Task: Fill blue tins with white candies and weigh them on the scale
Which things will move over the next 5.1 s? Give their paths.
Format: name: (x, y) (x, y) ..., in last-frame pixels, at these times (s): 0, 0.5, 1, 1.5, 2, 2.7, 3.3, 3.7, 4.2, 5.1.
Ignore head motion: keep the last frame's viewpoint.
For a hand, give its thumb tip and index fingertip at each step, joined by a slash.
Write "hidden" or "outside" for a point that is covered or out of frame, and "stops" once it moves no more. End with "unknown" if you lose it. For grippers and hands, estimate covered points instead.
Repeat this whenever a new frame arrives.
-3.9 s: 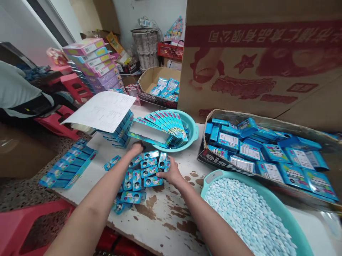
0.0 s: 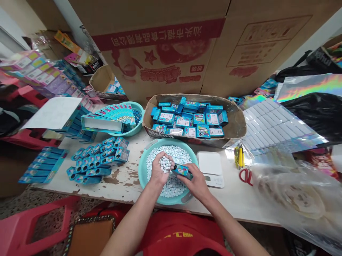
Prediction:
blue candy tin: (182, 171) (177, 170) (177, 171) (177, 170) (185, 173) (192, 171) (179, 173) (179, 169) (179, 169) (182, 171)
left hand: (165, 152)/(166, 158) (167, 150)/(167, 155) (166, 147)/(164, 151) (166, 149)/(167, 153) (165, 154)/(165, 157) (176, 162)/(175, 163) (165, 150)/(165, 153) (167, 148)/(167, 151) (168, 146)/(169, 152) (173, 146)/(172, 152)
right hand: (180, 174)/(182, 166) (176, 175)/(176, 167) (174, 173)/(175, 165) (175, 173)/(176, 166) (182, 175)/(185, 167) (191, 175)/(195, 167) (177, 175)/(179, 168) (178, 174)/(179, 167) stops

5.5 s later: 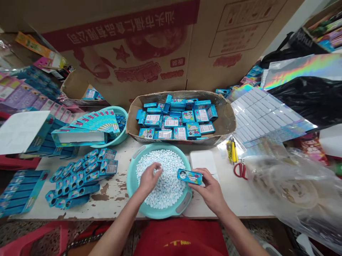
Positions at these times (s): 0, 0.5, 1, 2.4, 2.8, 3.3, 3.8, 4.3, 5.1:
blue candy tin: (190, 177) (206, 162) (209, 159) (207, 161) stops
blue candy tin: hidden (170, 134) (164, 130) (174, 184) (166, 184) (169, 179) (169, 182) (169, 183) (187, 192)
handful of white candies: hidden hidden hidden (155, 181) (154, 176) (157, 174) (160, 179) (159, 179) hidden
left hand: (160, 168)/(159, 168) (173, 133)/(172, 129) (159, 127)/(161, 124) (156, 166)/(157, 168) (151, 163)/(152, 167) (155, 159)/(156, 165) (157, 159)/(158, 163) (158, 161)/(159, 166) (180, 163)/(178, 159)
right hand: (191, 184)/(193, 173) (209, 163)/(214, 157) (212, 173)/(220, 162) (171, 187)/(174, 180) (162, 188)/(164, 179) (165, 184)/(167, 176) (165, 185)/(166, 177) (165, 188)/(166, 178) (183, 196)/(187, 183)

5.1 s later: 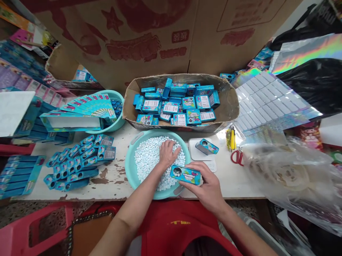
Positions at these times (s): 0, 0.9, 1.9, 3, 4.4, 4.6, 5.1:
blue candy tin: (207, 147) (207, 147) (207, 147) (207, 147) (177, 163) (173, 164) (175, 161)
blue candy tin: (185, 175) (165, 170) (165, 166) (178, 174) (214, 186) stops
handful of white candies: hidden (149, 161) (158, 159) (148, 157) (158, 158) (159, 158) (159, 154)
left hand: (178, 149)/(176, 145) (146, 148)/(147, 151) (156, 144)/(154, 148) (150, 141)/(151, 149) (155, 141)/(158, 152) (154, 141)/(158, 151) (152, 137)/(158, 149)
right hand: (181, 178)/(186, 166) (162, 172)/(163, 163) (165, 170)/(164, 163) (176, 179)/(180, 169) (175, 166)/(177, 157) (170, 167)/(172, 159) (173, 165)/(176, 156)

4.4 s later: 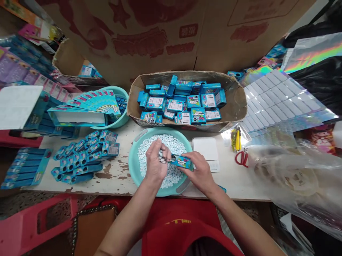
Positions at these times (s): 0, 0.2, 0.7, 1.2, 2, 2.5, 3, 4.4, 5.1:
blue candy tin: (180, 161) (176, 162) (178, 160) (214, 148) stops
blue candy tin: (221, 189) (221, 189) (221, 189) (221, 189) (221, 189) (221, 189) (221, 189) (186, 168) (213, 184)
handful of white candies: (162, 156) (163, 156) (163, 152) (162, 155) (161, 158) (157, 153) hidden (174, 158) (163, 158)
left hand: (160, 139)/(162, 150) (158, 139)/(162, 149) (157, 134)/(162, 147) (167, 145)/(166, 140) (162, 147)/(162, 151) (159, 141)/(158, 145) unknown
right hand: (179, 165)/(181, 156) (173, 165)/(176, 157) (176, 164)/(179, 155) (213, 150)/(218, 145) (231, 178)/(230, 176) (227, 171)/(227, 167) (225, 163)/(230, 154) (184, 171)/(189, 164) (216, 187)/(218, 182)

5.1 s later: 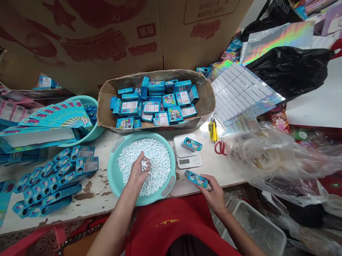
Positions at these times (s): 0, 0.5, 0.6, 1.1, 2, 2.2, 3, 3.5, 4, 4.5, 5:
blue candy tin: (191, 145) (191, 145) (191, 145) (165, 154) (90, 183) (94, 181) (90, 185) stops
blue candy tin: (197, 180) (196, 179) (196, 179) (196, 179) (196, 178) (197, 164) (190, 146) (191, 147) (167, 160) (87, 159) (90, 161)
left hand: (145, 151)/(144, 158) (154, 157)/(151, 160) (156, 159)/(152, 156) (148, 143)/(155, 146) (92, 181)/(84, 181) (94, 182)/(84, 180) (144, 167)/(146, 164) (147, 169)/(146, 162) (155, 171)/(151, 154) (92, 158)/(87, 159) (121, 162)/(118, 156)
right hand: (199, 182)/(201, 177) (196, 157)/(204, 147) (193, 150)/(199, 143) (170, 158)/(169, 151) (197, 182)/(199, 176) (196, 168)/(199, 161) (210, 160)/(210, 157) (195, 156)/(200, 147) (166, 165)/(166, 154) (166, 114)/(174, 108) (166, 121)/(168, 109)

